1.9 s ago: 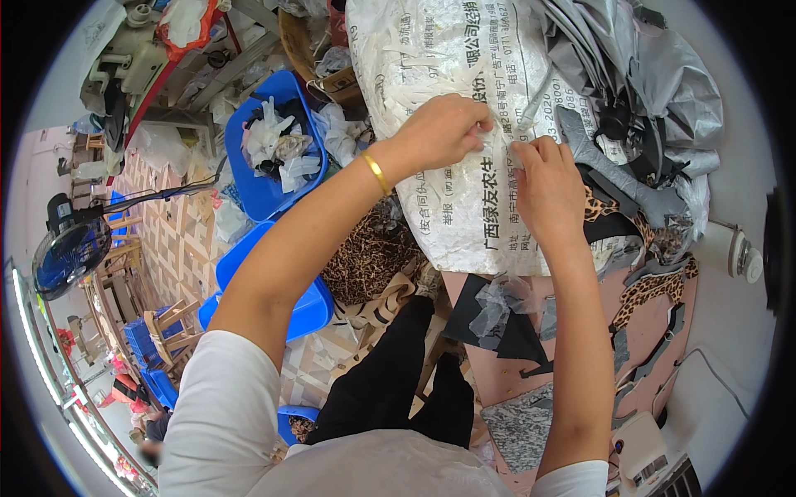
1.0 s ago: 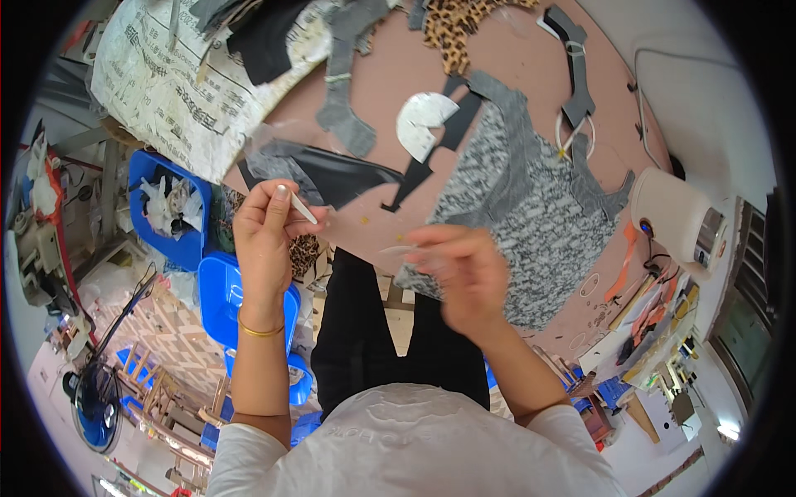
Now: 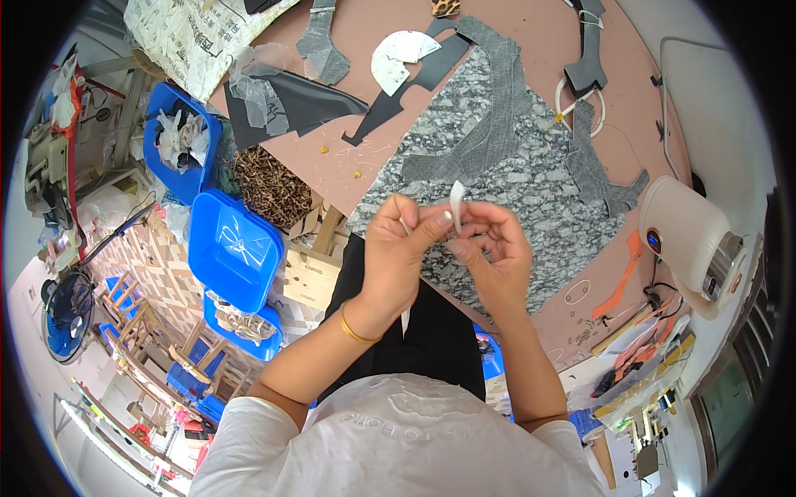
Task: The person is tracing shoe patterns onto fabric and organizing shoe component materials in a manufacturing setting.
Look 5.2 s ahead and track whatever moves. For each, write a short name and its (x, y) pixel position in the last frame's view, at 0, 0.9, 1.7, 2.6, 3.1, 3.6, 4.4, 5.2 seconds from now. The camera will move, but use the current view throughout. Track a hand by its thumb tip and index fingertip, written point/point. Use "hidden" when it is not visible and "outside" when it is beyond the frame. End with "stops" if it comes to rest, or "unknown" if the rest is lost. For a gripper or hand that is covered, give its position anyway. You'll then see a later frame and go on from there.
white tapered strip: (456, 201) (493, 175) (476, 162) (477, 145) stops
white tapered strip: (407, 225) hidden hidden (411, 194) (393, 196) (427, 169) (446, 279) (446, 279)
left hand: (446, 215)/(413, 223) (461, 216)/(434, 230) (455, 213)/(449, 215) (393, 205)/(410, 195) (379, 218)/(380, 213) (412, 233)/(409, 224) (348, 157)/(343, 139) (215, 122)/(209, 109)
right hand: (455, 234)/(467, 207) (509, 161)/(509, 167) (487, 153)/(495, 149) (432, 212)/(436, 196) (418, 209)/(427, 205) (446, 175)/(450, 181) (464, 148)/(487, 170) (191, 46)/(198, 45)

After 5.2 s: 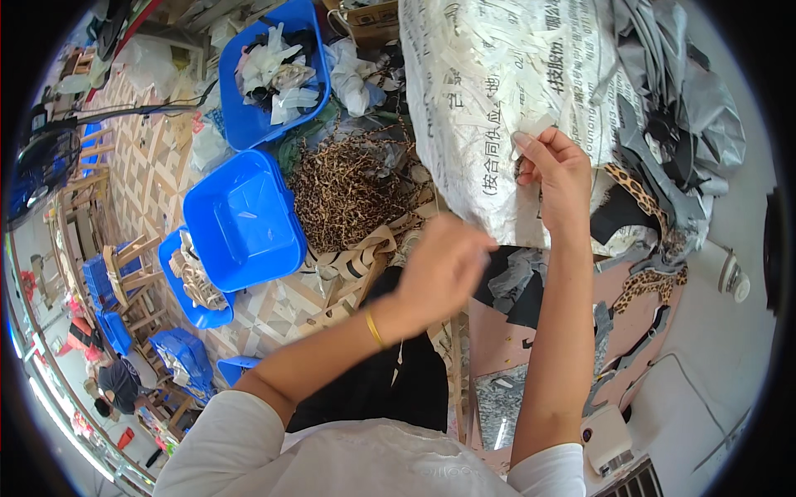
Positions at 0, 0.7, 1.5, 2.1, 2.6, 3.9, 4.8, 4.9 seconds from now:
white tapered strip: (537, 129) (568, 338) (590, 419) (578, 392) (573, 366) (568, 357) stops
white tapered strip: hidden hidden hidden hidden hidden (560, 415) (546, 437) (547, 438)
white tapered strip: hidden (548, 305) hidden hidden hidden (547, 390) (538, 389) (535, 389)
grey fabric shoe piece: (600, 336) (600, 336) (587, 343) (559, 389) (574, 378) stops
grey fabric shoe piece: (557, 372) (557, 372) (551, 393) (547, 408) (531, 417) stops
left hand: (475, 255)/(486, 241) (549, 339)/(540, 329) (549, 395)/(550, 391) (531, 417)/(532, 413) (536, 388)/(536, 385) (549, 400)/(548, 396) (539, 406)/(535, 401) (529, 416)/(530, 407)
right hand: (520, 138)/(520, 141) (540, 336)/(541, 339) (584, 412)/(578, 407) (570, 388)/(571, 386) (566, 363)/(569, 360) (543, 401)/(541, 397) (530, 422)/(535, 427) (529, 422)/(533, 428)

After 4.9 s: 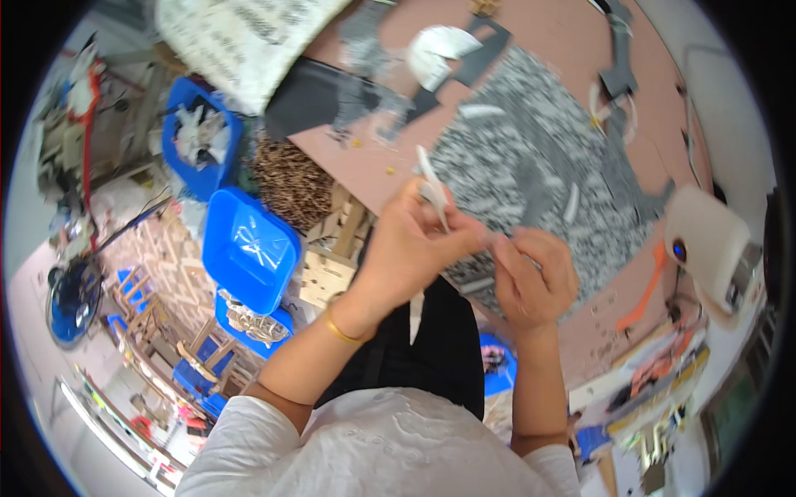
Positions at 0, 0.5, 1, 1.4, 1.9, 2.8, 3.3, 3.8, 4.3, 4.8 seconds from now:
white tapered strip: (498, 237) (437, 207) (428, 228) (539, 182) (526, 171) (497, 181) stops
white tapered strip: (428, 171) (344, 174) (365, 163) (447, 187) (511, 210) (416, 152) (443, 281) (487, 221) (477, 216) (485, 219)
white tapered strip: (429, 195) (394, 187) (362, 179) hidden hidden (431, 184) hidden hidden hidden (433, 249)
grey fabric shoe piece: (622, 174) (622, 174) (622, 174) (622, 174) (622, 174) (640, 173) (553, 207) stops
left hand: (475, 226)/(456, 207) (409, 211)/(372, 196) (412, 218)/(386, 191) (475, 233)/(451, 203) (490, 228)/(497, 202) (414, 163)/(431, 157) (434, 271)/(438, 266) (438, 265)/(447, 257) (438, 263)/(442, 255) (433, 233)/(440, 220)
right hand: (501, 243)/(502, 244) (493, 196)/(490, 195) (454, 247)/(454, 235) (545, 197)/(540, 197) (531, 186)/(526, 189) (639, 204)/(647, 192) (461, 271)/(467, 260) (507, 227)/(507, 219) (494, 223)/(496, 216) (444, 256)/(446, 255)

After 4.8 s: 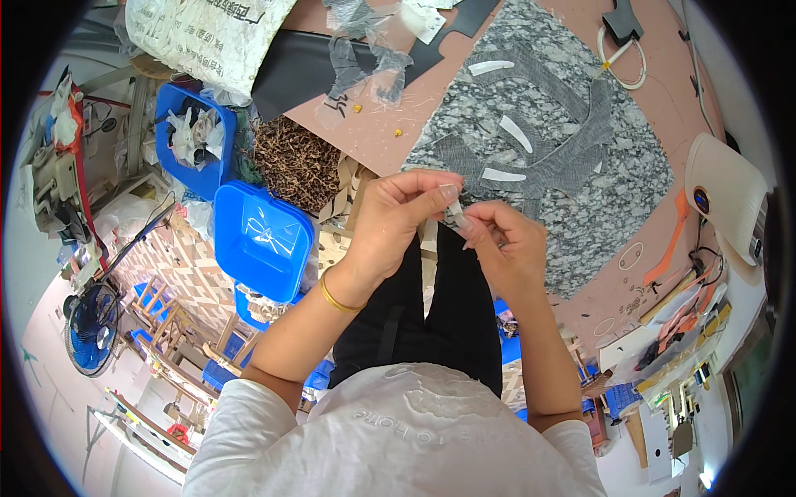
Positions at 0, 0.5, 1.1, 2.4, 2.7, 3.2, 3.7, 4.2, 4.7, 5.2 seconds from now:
white tapered strip: (455, 212) (451, 151) (427, 151) stops
white tapered strip: hidden hidden hidden hidden hidden outside (616, 98) (632, 94) hidden hidden
left hand: (450, 196)/(456, 181) (422, 191)/(440, 159) (451, 216)/(468, 167) (206, 93)/(205, 80) (201, 91)/(200, 83) (189, 87)/(193, 68) (482, 119)/(530, 108) (555, 104)/(580, 100) (561, 102)/(580, 97) (201, 87)/(201, 86)
right hand: (465, 219)/(466, 218) (469, 168)/(472, 172) (518, 190)/(539, 211) (215, 80)/(222, 75) (205, 81)/(208, 73) (311, 49)/(309, 32) (599, 123)/(598, 120) (595, 111)/(594, 113) (603, 159)/(610, 145) (604, 123)/(605, 116)

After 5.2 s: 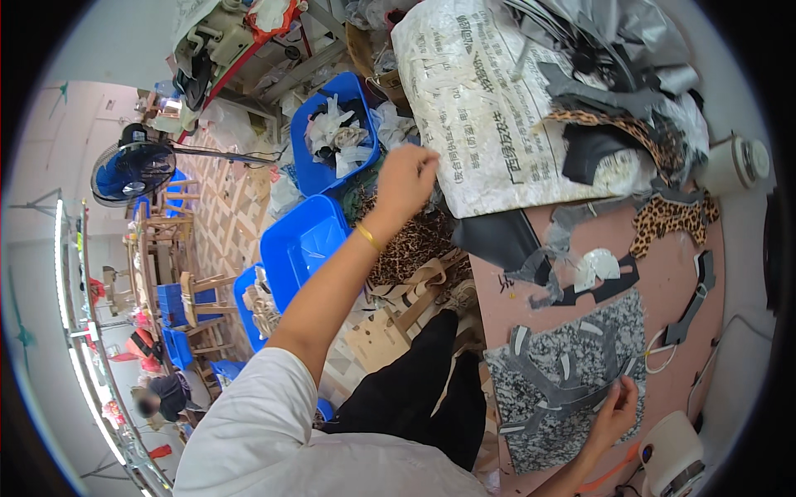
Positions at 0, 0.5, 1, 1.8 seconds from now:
white tapered strip: hidden hidden (502, 108) (541, 341)
left hand: (435, 165)/(434, 162) (459, 140)/(446, 141) (463, 131)/(449, 120) (528, 329)/(552, 329)
right hand: (621, 386)/(624, 382) (496, 194)/(496, 185) (510, 124)/(509, 119) (541, 347)/(537, 343)

